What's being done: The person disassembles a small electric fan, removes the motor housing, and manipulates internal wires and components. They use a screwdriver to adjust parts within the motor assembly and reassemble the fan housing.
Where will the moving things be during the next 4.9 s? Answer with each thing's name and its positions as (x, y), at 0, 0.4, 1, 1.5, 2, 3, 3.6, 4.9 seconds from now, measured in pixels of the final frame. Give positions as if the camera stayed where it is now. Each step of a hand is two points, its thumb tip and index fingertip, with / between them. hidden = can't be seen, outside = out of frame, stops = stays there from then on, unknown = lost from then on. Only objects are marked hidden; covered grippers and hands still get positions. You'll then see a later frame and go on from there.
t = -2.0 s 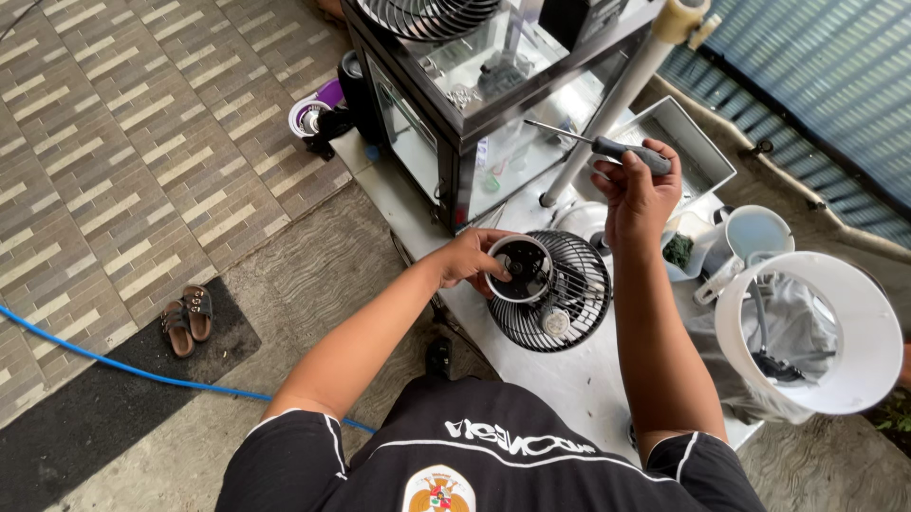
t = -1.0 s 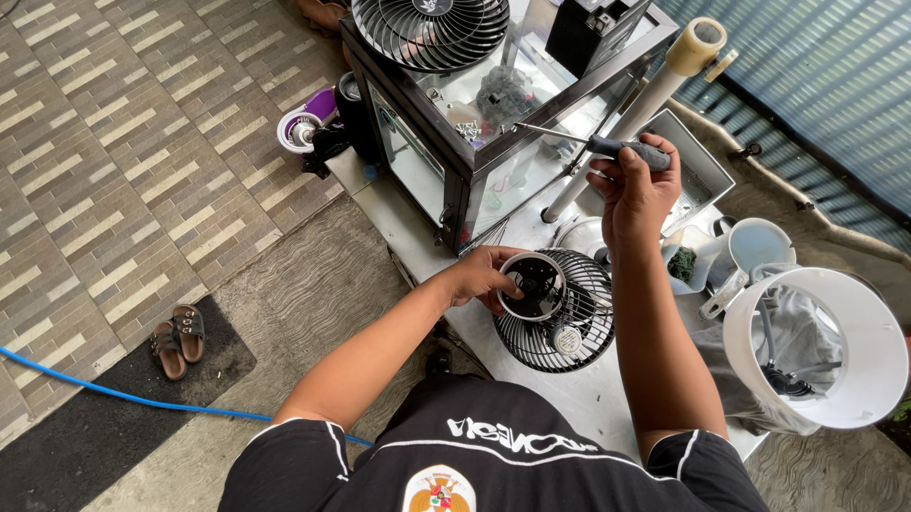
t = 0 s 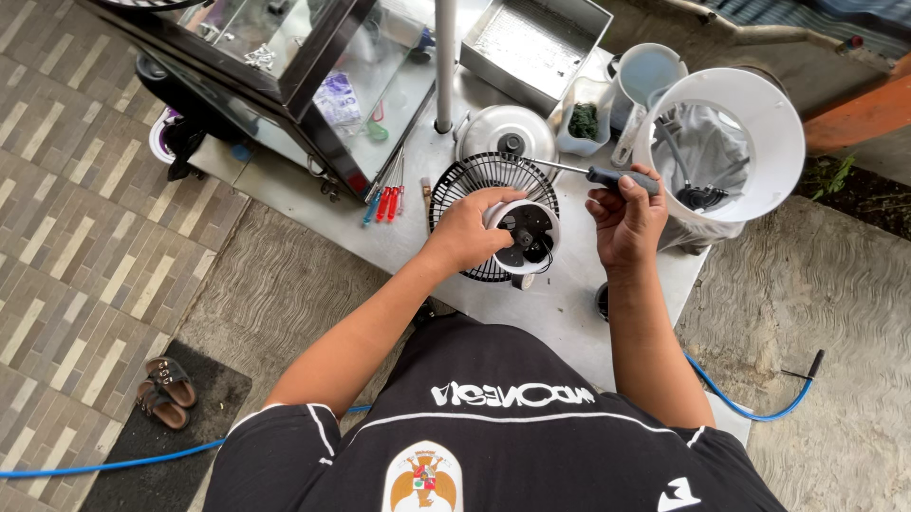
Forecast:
screwdriver with dark gray handle: (598, 175) (595, 197) (583, 184) (583, 187) (579, 192) (557, 196) (555, 200) (599, 243)
left hand: (508, 238)/(523, 195) (498, 236)/(507, 198) (498, 236)/(520, 196) (500, 240)/(523, 189) (495, 240)/(511, 176) (495, 233)/(502, 160) (494, 232)/(498, 158) (507, 233)/(521, 198)
right hand: (627, 179)/(636, 168) (623, 201)/(631, 189) (613, 185)/(623, 174) (613, 191)/(623, 179) (610, 196)/(616, 186) (584, 205)/(590, 198) (575, 215)/(588, 202) (611, 250)/(656, 244)

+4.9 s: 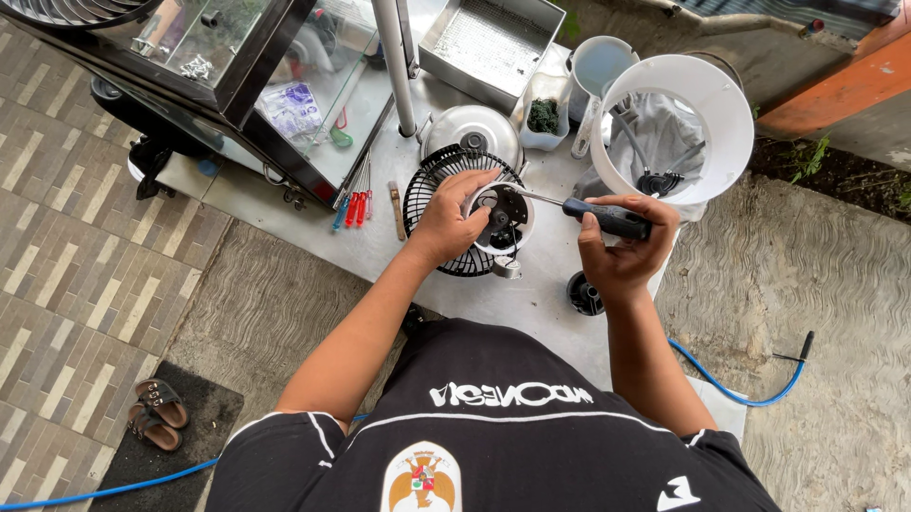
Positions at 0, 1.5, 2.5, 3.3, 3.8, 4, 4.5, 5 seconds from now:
screwdriver with dark gray handle: (575, 209) (537, 194) (536, 190) (532, 187) (525, 187) stops
right hand: (588, 215)/(631, 204) (533, 205)/(544, 172) (537, 202)/(544, 166) (523, 209)/(546, 163) (534, 202)/(538, 165) (510, 217)/(528, 173) (527, 205)/(524, 180) (511, 207)/(523, 178)

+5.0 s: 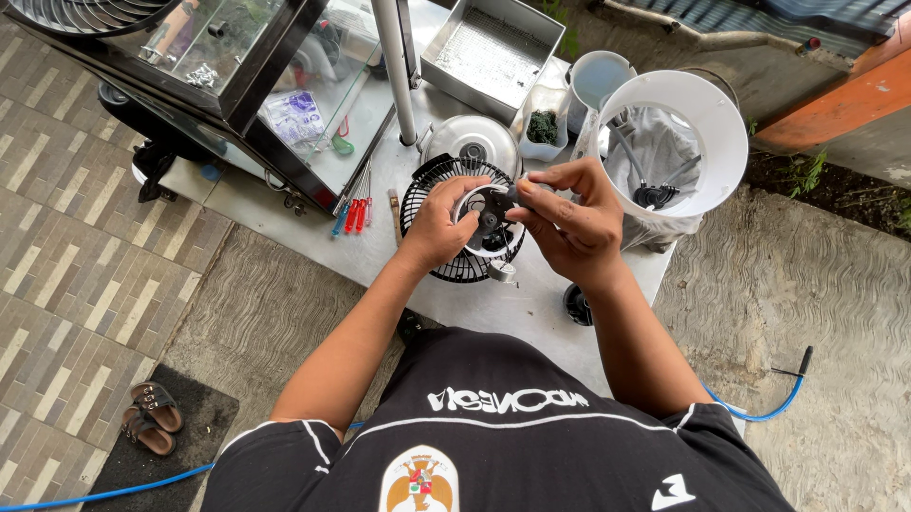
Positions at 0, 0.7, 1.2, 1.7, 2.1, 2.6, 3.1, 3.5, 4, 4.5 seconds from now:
screwdriver with dark gray handle: (518, 193) (521, 189) (520, 193) (515, 198) (585, 209) (579, 247) (550, 220) (582, 242) (560, 223) (561, 230)
right hand: (509, 211)/(520, 182) (523, 206)/(526, 163) (516, 203)/(520, 177) (505, 213)/(513, 188) (599, 228)/(653, 200) (583, 268)/(635, 250) (546, 230)/(588, 209) (581, 260)/(627, 247) (546, 223)/(581, 198) (545, 234)/(578, 209)

